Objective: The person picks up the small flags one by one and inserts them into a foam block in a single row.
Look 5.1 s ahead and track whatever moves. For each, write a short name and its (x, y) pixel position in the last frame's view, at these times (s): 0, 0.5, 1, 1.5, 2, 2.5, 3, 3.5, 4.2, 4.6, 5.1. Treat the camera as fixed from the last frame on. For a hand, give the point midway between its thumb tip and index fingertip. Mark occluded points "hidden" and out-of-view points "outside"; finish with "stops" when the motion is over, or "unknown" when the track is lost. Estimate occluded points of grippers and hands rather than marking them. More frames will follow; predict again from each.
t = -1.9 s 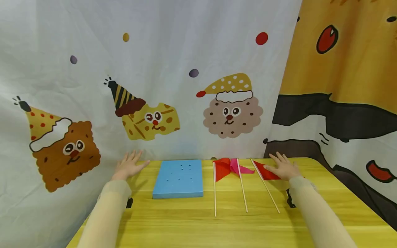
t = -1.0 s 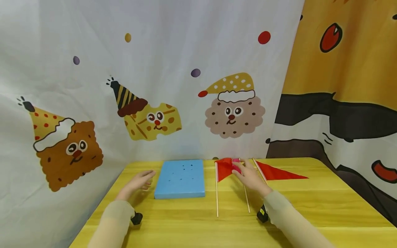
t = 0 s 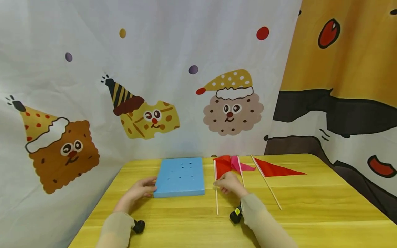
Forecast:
red pennant flag on a stick: (219, 171) (219, 171) (220, 169) (218, 169) (219, 161) (215, 141) (206, 135) (193, 132) (183, 132) (182, 133) (178, 134)
right hand: (217, 186) (218, 189) (221, 187) (219, 183) (218, 172) (216, 156) (205, 155) (189, 151) (174, 151) (172, 151) (170, 152)

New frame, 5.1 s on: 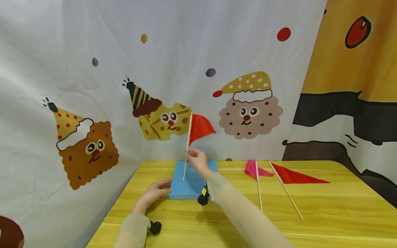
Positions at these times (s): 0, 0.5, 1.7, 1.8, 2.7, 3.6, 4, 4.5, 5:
pink pennant flag on a stick: (257, 173) (257, 173) (257, 173) (257, 173) (258, 173) (254, 172) (254, 171) (257, 163) (256, 146)
right hand: (186, 154) (185, 162) (253, 168) (259, 171) (260, 186) (262, 189) (261, 184) (263, 172) (263, 159)

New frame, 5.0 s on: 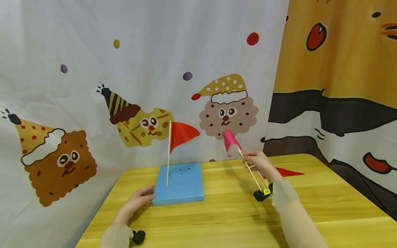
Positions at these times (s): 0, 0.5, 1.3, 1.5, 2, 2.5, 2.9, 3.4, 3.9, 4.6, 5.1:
pink pennant flag on a stick: (235, 145) (218, 143) (194, 136) (192, 136) (187, 138) stops
right hand: (243, 157) (221, 156) (189, 150) (186, 151) (182, 152) (180, 158) (187, 162) (217, 157) (250, 161) (271, 172) (268, 181)

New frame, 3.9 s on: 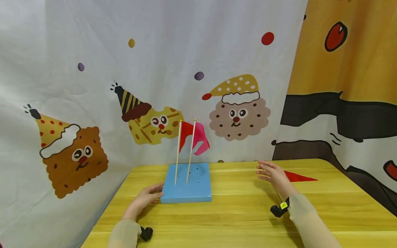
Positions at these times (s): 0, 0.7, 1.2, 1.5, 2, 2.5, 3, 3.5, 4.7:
red pennant flag on a stick: (290, 177) (290, 177) (290, 177) (290, 177) (278, 174) (273, 173) (273, 175) (272, 174) (273, 154)
right hand: (260, 164) (282, 176) (279, 185) (278, 188) (278, 192) (279, 191) (273, 189) (271, 184) (272, 162)

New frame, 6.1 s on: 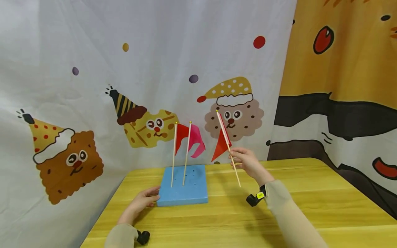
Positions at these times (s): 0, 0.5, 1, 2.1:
red pennant flag on a stick: (225, 140) (215, 138) (204, 140) (201, 146)
right hand: (229, 152) (211, 154) (201, 155) (197, 160)

